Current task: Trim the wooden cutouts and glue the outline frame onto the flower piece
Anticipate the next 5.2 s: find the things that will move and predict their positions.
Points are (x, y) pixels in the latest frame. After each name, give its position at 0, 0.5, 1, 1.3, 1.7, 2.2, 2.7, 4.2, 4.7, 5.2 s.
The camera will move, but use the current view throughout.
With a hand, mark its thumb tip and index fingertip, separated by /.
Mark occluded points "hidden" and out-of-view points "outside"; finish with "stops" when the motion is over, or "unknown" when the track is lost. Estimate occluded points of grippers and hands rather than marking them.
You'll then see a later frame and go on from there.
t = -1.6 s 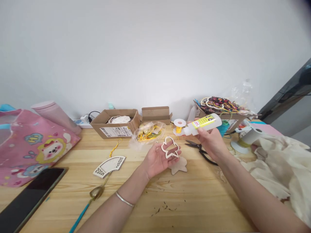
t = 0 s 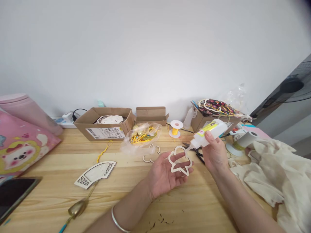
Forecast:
glue bottle with yellow label: (208, 133) (215, 133) (213, 135) (213, 135) (213, 135) (212, 135) (211, 136) (207, 140) stops
right hand: (205, 131)/(203, 129) (208, 134)/(209, 128) (203, 136)/(208, 131) (203, 135)/(210, 130) (202, 136)/(209, 131) (200, 137)/(205, 132) (199, 138)/(204, 133) (193, 143)/(200, 141) (193, 143)/(199, 141) (194, 143)/(200, 137)

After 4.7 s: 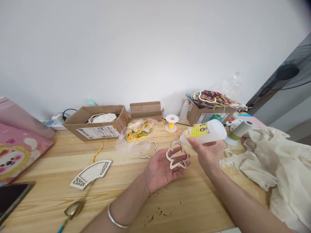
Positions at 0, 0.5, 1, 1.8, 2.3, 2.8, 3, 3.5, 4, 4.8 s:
wooden flower outline frame: (177, 156) (178, 156) (177, 155) (165, 147) (165, 146) (167, 147) (167, 148) (166, 147) (165, 146) (164, 145)
glue bottle with yellow label: (202, 132) (202, 132) (202, 134) (183, 120) (184, 122) (183, 124) (185, 121) (185, 123) (189, 121) (190, 122)
left hand: (169, 149)/(181, 148) (168, 147)/(182, 149) (167, 146)/(181, 148) (155, 140)/(168, 138) (156, 141)/(168, 140) (156, 141)/(169, 140) (157, 141)/(170, 140) (156, 141)/(169, 140) stops
right hand: (187, 137)/(193, 134) (188, 136)/(194, 130) (187, 139)/(193, 130) (171, 127)/(176, 123) (170, 130)/(176, 126) (170, 131)/(176, 124) (171, 130)/(176, 125) (172, 129)/(177, 120) (174, 128)/(180, 118) (175, 128)/(182, 117)

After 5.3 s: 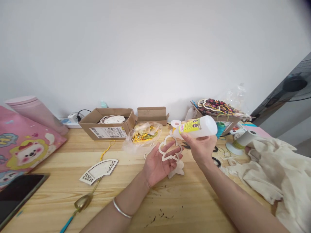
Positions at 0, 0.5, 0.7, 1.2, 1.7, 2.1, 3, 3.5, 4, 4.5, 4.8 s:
wooden flower outline frame: (170, 148) (166, 145) (169, 148) (168, 147) (166, 145) (164, 144) (167, 146) (169, 147) (171, 149) stops
left hand: (161, 142)/(174, 142) (158, 140)/(170, 139) (159, 141)/(173, 141) (158, 141)/(171, 140) (156, 140)/(170, 139) (155, 139)/(169, 138) (157, 140)/(170, 140) (159, 141)/(173, 141) (161, 142)/(175, 142) stops
right hand: (181, 132)/(187, 121) (181, 134)/(187, 126) (181, 133)/(187, 123) (182, 134)/(189, 123) (181, 135)/(187, 125) (181, 137)/(187, 127) (182, 135)/(189, 124) (182, 134)/(190, 122) (181, 135)/(189, 122) (180, 135)/(187, 123) (179, 136)/(186, 123)

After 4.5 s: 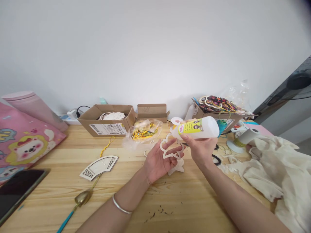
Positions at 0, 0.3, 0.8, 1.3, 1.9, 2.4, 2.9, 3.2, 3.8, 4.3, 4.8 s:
glue bottle with yellow label: (195, 128) (194, 130) (195, 129) (192, 133) (192, 133) (192, 133) (190, 134) (190, 134) (188, 136) (194, 132) (191, 133)
left hand: (162, 140)/(176, 141) (162, 140)/(175, 141) (161, 139)/(175, 141) (160, 139)/(173, 144) (159, 138)/(170, 144) (158, 138)/(172, 141) (159, 139)/(172, 142) (159, 139)/(172, 143) stops
right hand: (180, 132)/(188, 120) (180, 133)/(187, 120) (181, 135)/(187, 121) (176, 139)/(185, 124) (178, 138)/(186, 122) (178, 140)/(188, 122) (176, 141)/(186, 121) (176, 140)/(186, 122) (175, 141)/(186, 120) (180, 138)/(189, 121) (176, 138)/(184, 121)

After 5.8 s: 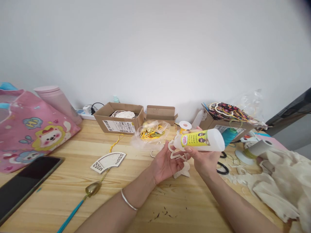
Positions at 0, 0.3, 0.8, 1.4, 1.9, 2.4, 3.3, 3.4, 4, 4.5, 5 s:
wooden flower outline frame: (179, 148) (179, 149) (179, 148) (176, 146) (174, 144) (178, 150) (178, 150) (178, 151) (177, 147) stops
glue bottle with yellow label: (198, 140) (199, 140) (199, 139) (205, 137) (227, 129) (224, 139) (224, 142) (226, 143) (227, 139) (217, 144) (218, 143)
left hand: (168, 140)/(178, 146) (168, 140)/(179, 146) (169, 140)/(182, 143) (165, 138)/(178, 141) (164, 138)/(178, 138) (168, 141)/(183, 144) (169, 141)/(184, 144) (169, 141)/(184, 145) (168, 139)/(181, 141) stops
right hand: (185, 144)/(195, 126) (185, 144)/(195, 126) (186, 145)/(195, 126) (190, 145)/(198, 127) (212, 133)/(219, 122) (208, 144)/(214, 132) (207, 147)/(215, 133) (207, 147)/(215, 133) (210, 144)/(217, 132) (201, 149)/(212, 133) (202, 148)/(213, 134)

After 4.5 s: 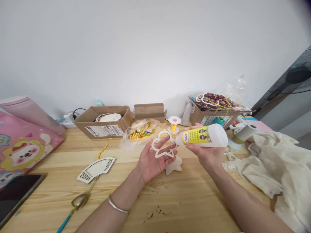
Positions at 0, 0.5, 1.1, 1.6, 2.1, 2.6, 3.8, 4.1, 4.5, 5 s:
glue bottle with yellow label: (201, 136) (201, 135) (203, 133) (202, 132) (202, 132) (206, 130) (200, 134) stops
right hand: (185, 144)/(195, 126) (186, 142)/(196, 127) (187, 140)/(198, 124) (187, 139)/(196, 127) (187, 140)/(194, 132) (191, 139)/(196, 129) (186, 142)/(197, 122) (186, 142)/(196, 124) stops

